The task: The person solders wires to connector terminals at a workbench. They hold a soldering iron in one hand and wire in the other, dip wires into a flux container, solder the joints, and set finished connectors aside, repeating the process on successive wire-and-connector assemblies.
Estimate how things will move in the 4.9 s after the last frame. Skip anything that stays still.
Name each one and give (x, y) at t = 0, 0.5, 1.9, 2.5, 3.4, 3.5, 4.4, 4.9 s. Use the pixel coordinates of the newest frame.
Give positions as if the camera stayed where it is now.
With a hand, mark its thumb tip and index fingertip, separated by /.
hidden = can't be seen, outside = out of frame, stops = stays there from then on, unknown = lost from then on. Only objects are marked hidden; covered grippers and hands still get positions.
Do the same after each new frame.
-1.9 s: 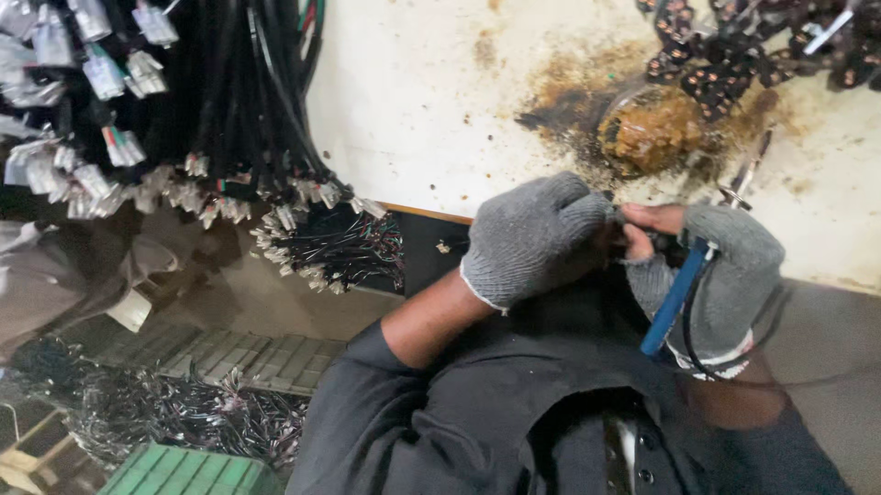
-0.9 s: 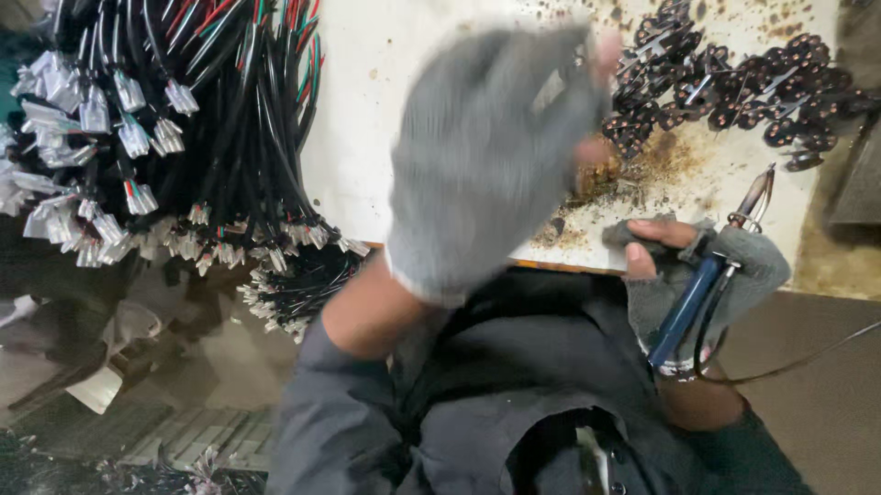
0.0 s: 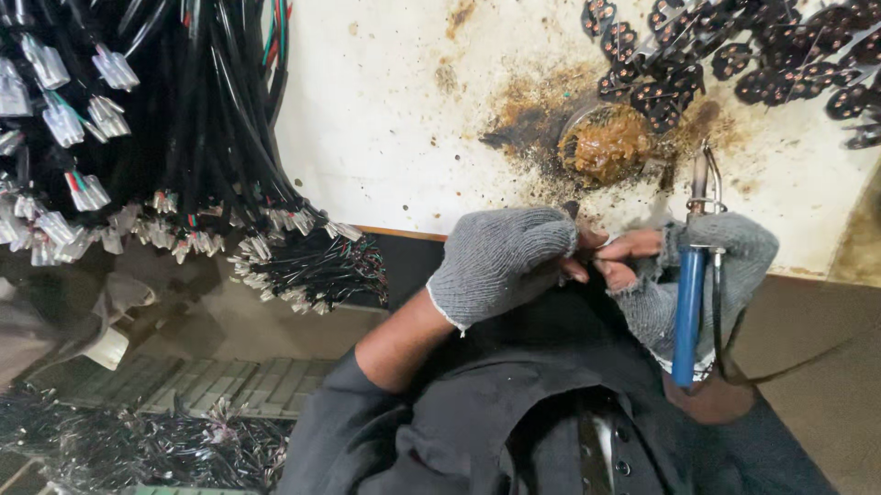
blue-handled soldering iron: (694, 256) (690, 262) (679, 252) (740, 325) (688, 332) (697, 328) (695, 306) (701, 296)
black cable with red and green wires: hidden hidden (254, 132) (537, 306) (571, 276) (575, 274) (561, 284) (561, 298)
left hand: (569, 268)/(593, 237) (566, 262)/(565, 235) (274, 166)/(250, 161) (471, 328)/(474, 306) (569, 300)/(570, 295) (576, 306)/(575, 289) (581, 304)/(575, 293) (571, 311)/(569, 300)
right hand: (604, 261)/(609, 248) (611, 270)/(642, 242) (602, 236)/(624, 220) (616, 316)/(629, 296) (596, 307)/(612, 300) (603, 306)/(631, 298) (600, 296)/(610, 288) (601, 309)/(610, 275)

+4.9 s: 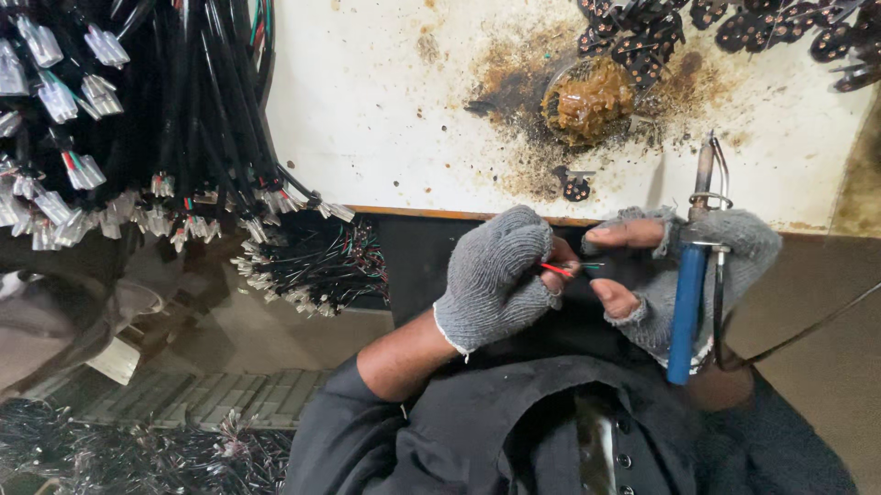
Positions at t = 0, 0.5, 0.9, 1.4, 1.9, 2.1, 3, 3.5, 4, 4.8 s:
blue-handled soldering iron: (695, 256) (699, 261) (737, 244) (690, 206) (644, 209) (691, 229) (631, 286) (634, 282) (622, 289) (637, 271)
black cable with red and green wires: (553, 267) (555, 272) (527, 251) (527, 157) (513, 201) (548, 211) (559, 216) (560, 211) stops
left hand: (564, 279)/(561, 268) (568, 283)/(564, 267) (560, 230)/(538, 227) (554, 154)/(539, 150) (550, 194)/(538, 192) (556, 225)/(555, 204) (557, 234)/(554, 202) (565, 227)/(556, 197) stops
right hand: (596, 277)/(603, 243) (596, 265)/(610, 258) (617, 238)/(636, 228) (598, 191)/(618, 195) (563, 200)/(600, 177) (608, 253)/(632, 201) (606, 277)/(608, 259) (612, 275)/(609, 258) (604, 285)/(605, 272) (606, 256)/(607, 241)

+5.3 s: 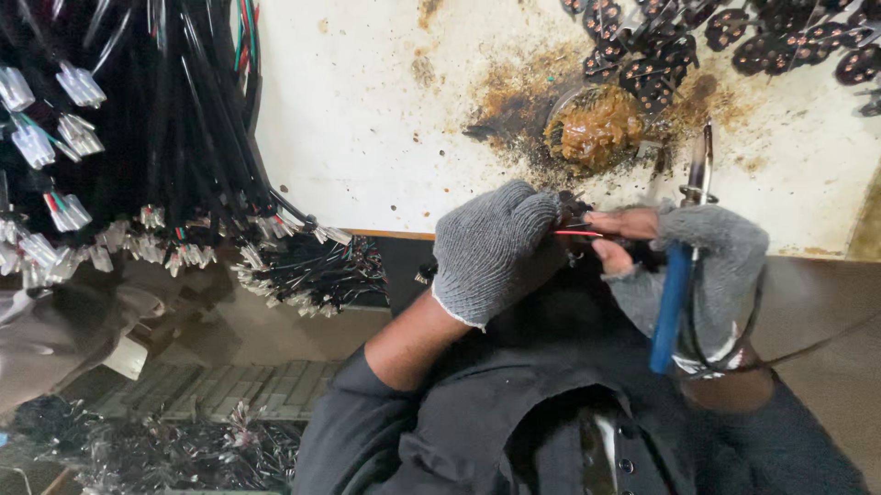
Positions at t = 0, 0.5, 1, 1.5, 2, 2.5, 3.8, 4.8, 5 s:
blue-handled soldering iron: (681, 250) (686, 256) (685, 254) (698, 278) (720, 263) (705, 261) (641, 252) (636, 302) (619, 304)
black cable with red and green wires: (567, 232) (561, 242) (574, 251) (563, 264) (531, 152) (519, 198) (558, 216) stops
round black connector disc: (578, 212) (586, 222) (585, 228) (582, 222) (524, 96) (515, 137) (565, 205) (570, 212) (572, 213)
left hand: (565, 242)/(557, 215) (570, 256)/(561, 220) (551, 275)/(561, 251) (580, 277)/(555, 272) (553, 176)/(532, 170) (548, 209)/(528, 215) (552, 245)/(544, 220) (563, 230)/(551, 220) (564, 234)/(552, 223)
right hand: (608, 241)/(607, 217) (592, 248)/(603, 232) (590, 265)/(608, 245) (597, 278)/(611, 262) (624, 231)/(637, 223) (609, 230)/(626, 212) (583, 236)/(595, 223) (606, 297)/(612, 273) (597, 302)/(599, 288)

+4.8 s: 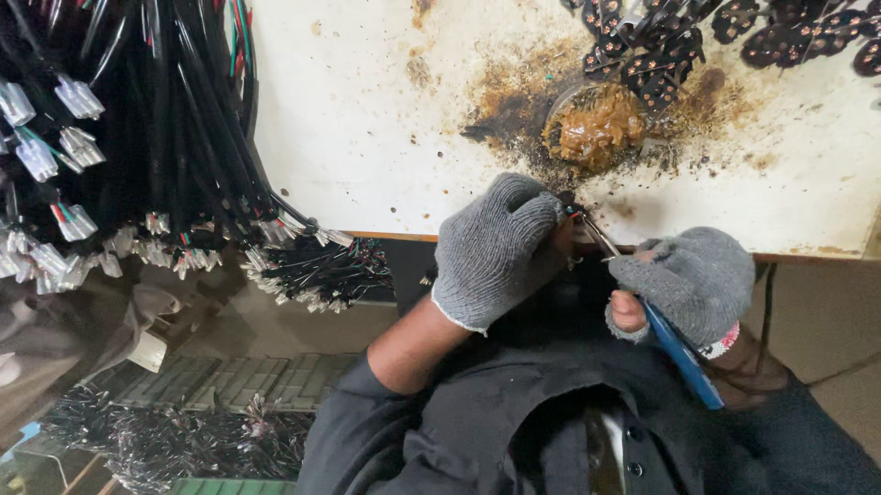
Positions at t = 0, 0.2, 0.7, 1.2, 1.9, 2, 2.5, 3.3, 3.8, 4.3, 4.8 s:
blue-handled soldering iron: (644, 300) (626, 301) (624, 297) (626, 300) outside outside (775, 232) (628, 275) (669, 242) (703, 250) (673, 239)
black cable with red and green wires: (567, 214) (567, 214) (569, 213) (568, 213) (566, 208) (566, 207) (568, 209) (569, 209) (567, 198) (547, 247) hidden
round black connector disc: (573, 212) (575, 212) (576, 210) (574, 212) (575, 208) (575, 209) (576, 210) (578, 209) (576, 197) (625, 226) hidden
round black connector disc: hidden hidden hidden hidden hidden hidden (689, 186) (621, 220) (621, 220) (625, 203) (629, 190)
left hand: (567, 229)/(554, 219) (568, 233)/(555, 222) (570, 227)/(558, 216) (569, 226)/(557, 217) (566, 224)/(559, 209) (566, 224)/(558, 211) (568, 228)/(556, 215) (569, 226)/(560, 216) (570, 212)/(554, 205) (539, 278)/(528, 225) outside
right hand: (613, 294)/(619, 270) (605, 298)/(606, 284) (607, 288)/(602, 267) (606, 301)/(596, 282) (763, 217)/(771, 213) (808, 155)/(822, 147) (730, 210)/(761, 205) (599, 271)/(595, 231) (628, 213)/(635, 215) (611, 235)/(629, 202) (643, 199)/(649, 206)

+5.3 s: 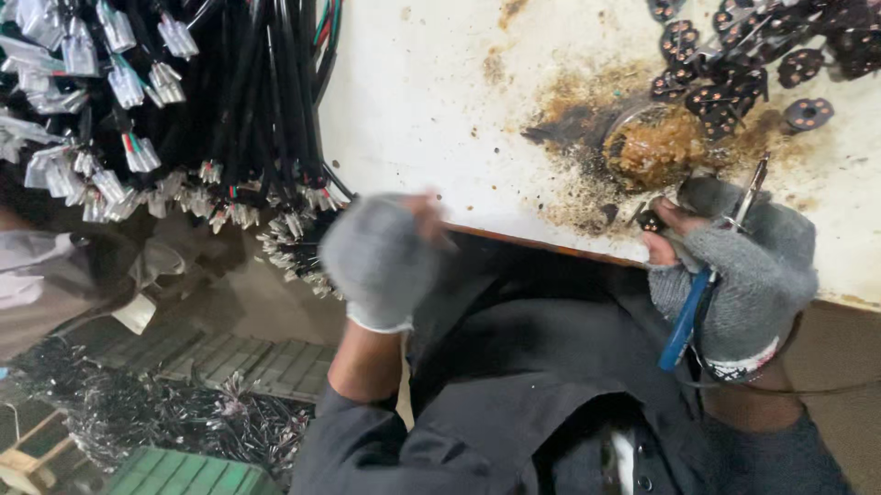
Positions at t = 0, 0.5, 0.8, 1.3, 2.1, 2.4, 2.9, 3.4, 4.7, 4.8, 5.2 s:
blue-handled soldering iron: (710, 268) (684, 278) (734, 299) (681, 317) (721, 318) (725, 310) (752, 306) (711, 272) (674, 334) (661, 327) (661, 332)
round black connector disc: (652, 217) (635, 224) (639, 230) stops
black cable with red and green wires: hidden (308, 90) (313, 191) (591, 306) (585, 295) (582, 291) (580, 294) (580, 188) (602, 255) stops
left hand: (428, 209)/(417, 219) (322, 120)/(295, 103) (362, 170)/(350, 169) (577, 330)/(572, 288) (592, 307)/(591, 294) (597, 308)/(589, 294) (615, 275)/(597, 270) (615, 190)/(593, 187) (601, 268)/(598, 238) stops
right hand: (645, 235)/(668, 214) (627, 241)/(648, 219) (655, 275)/(679, 238) (615, 301)/(612, 284) (622, 307)/(629, 295) (632, 299)/(639, 289) (639, 279)/(653, 268) (650, 245)/(676, 247) (641, 309)/(643, 300) (633, 327)/(638, 312) (633, 321)/(630, 302)

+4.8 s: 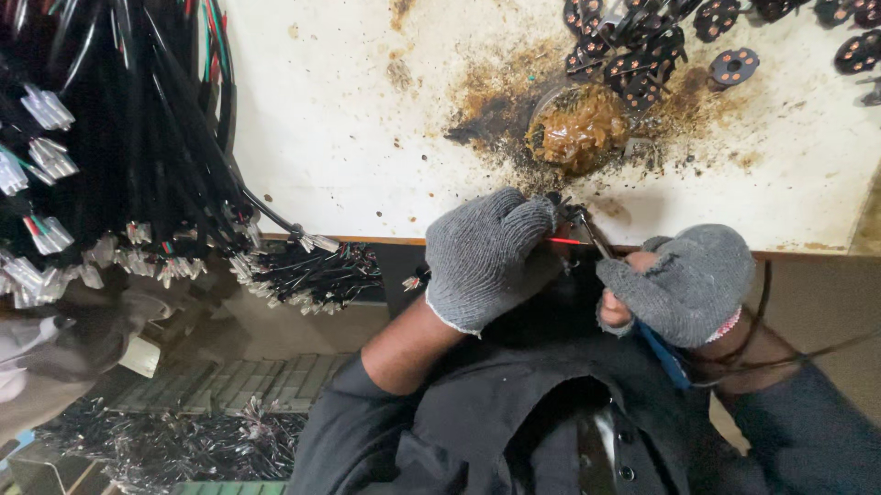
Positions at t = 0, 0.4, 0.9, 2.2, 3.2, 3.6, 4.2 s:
blue-handled soldering iron: (633, 297) (634, 301) (631, 297) (645, 283) (673, 228) (684, 242) (680, 278)
round black connector disc: (573, 214) (573, 214) (573, 214) (573, 214) (573, 220) (582, 218) (547, 193)
left hand: (557, 251)/(550, 221) (560, 252)/(551, 216) (561, 252)/(550, 220) (566, 242)/(547, 218) (566, 244)/(555, 219) (564, 257)/(555, 245) (565, 260)/(541, 256)
right hand: (606, 301)/(608, 285) (607, 294)/(599, 276) (606, 289)/(608, 285) (614, 260)/(618, 244) (584, 244)/(634, 208) (586, 251)/(629, 232) (586, 256)/(607, 252)

